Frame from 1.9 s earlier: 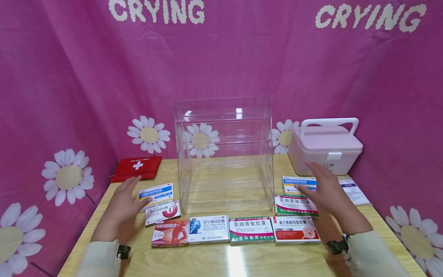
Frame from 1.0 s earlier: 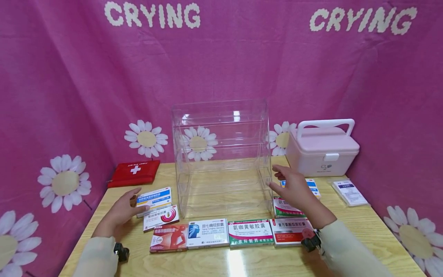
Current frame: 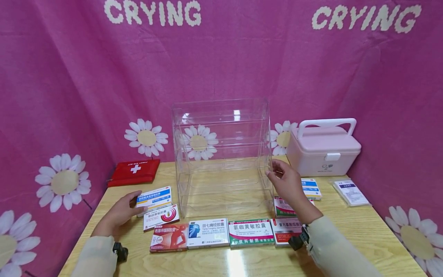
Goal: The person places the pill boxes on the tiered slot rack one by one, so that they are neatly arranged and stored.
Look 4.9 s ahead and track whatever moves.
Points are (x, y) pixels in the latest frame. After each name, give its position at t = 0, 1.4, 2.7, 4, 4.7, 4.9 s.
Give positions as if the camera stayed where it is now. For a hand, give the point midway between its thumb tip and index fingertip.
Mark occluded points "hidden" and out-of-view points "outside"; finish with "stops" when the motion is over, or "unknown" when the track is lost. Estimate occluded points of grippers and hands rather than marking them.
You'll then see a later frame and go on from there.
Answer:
white, blue and yellow pill box: (154, 199) (147, 194) (141, 162) (195, 100) (212, 102) (218, 103)
left hand: (151, 197) (143, 192) (130, 163) (182, 100) (202, 97) (208, 98)

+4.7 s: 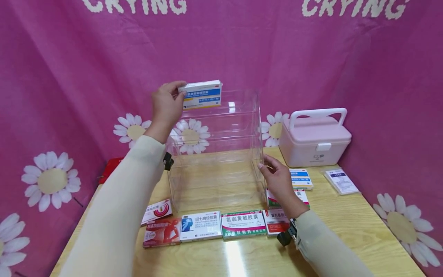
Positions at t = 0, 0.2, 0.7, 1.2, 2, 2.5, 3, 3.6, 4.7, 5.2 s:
white, blue and yellow pill box: (201, 95) (207, 96) (224, 95) (236, 98) stops
white pill box with red swirl: (157, 211) (157, 211) (157, 211) (157, 211) (157, 211) (157, 211) (154, 212) (150, 210) (139, 189) (135, 127)
left hand: (190, 90) (196, 91) (212, 89) (222, 91) (197, 117) (166, 188) (150, 208) (147, 209) (129, 188) (126, 135)

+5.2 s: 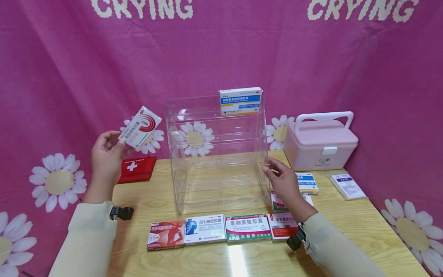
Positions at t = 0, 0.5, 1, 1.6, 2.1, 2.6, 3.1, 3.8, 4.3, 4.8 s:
white pill box with red swirl: (140, 128) (175, 96) (194, 99) (199, 104) (193, 105) stops
left hand: (131, 136) (161, 97) (181, 95) (187, 98) (182, 99) (180, 103) (175, 114) (162, 206) (164, 225) (165, 230)

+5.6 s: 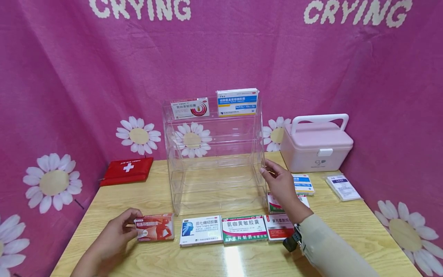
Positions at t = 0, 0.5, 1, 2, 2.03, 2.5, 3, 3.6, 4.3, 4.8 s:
red-orange pill box: (154, 228) (153, 221) (161, 196) (215, 120) (216, 119) (227, 123) (235, 127) stops
left hand: (149, 221) (147, 213) (152, 191) (205, 119) (206, 119) (219, 119) (225, 122) (228, 124) (222, 125) (209, 175)

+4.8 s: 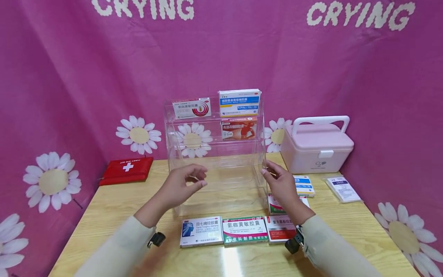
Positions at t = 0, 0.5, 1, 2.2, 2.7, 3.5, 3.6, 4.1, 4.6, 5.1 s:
white pill box with blue head picture: (201, 231) (201, 231) (202, 230) (196, 230) (197, 203) (195, 117) (194, 117) (194, 125) (195, 129) (196, 131)
left hand: (210, 175) (198, 217) (198, 229) (189, 222) (185, 196) (182, 118) (182, 117) (183, 121) stops

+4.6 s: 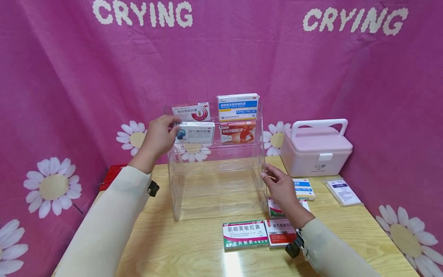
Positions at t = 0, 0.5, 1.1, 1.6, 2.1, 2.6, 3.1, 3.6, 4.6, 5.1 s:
white, blue and yellow pill box: (303, 189) (303, 189) (303, 189) (303, 189) (303, 189) (303, 189) (303, 189) (303, 189) (293, 186) (295, 188)
left hand: (185, 124) (186, 127) (181, 126) (170, 155) (179, 169) (179, 173) stops
right hand: (264, 166) (264, 167) (264, 167) (264, 167) (264, 166) (264, 167) (268, 167) (302, 183) (299, 185) (304, 181)

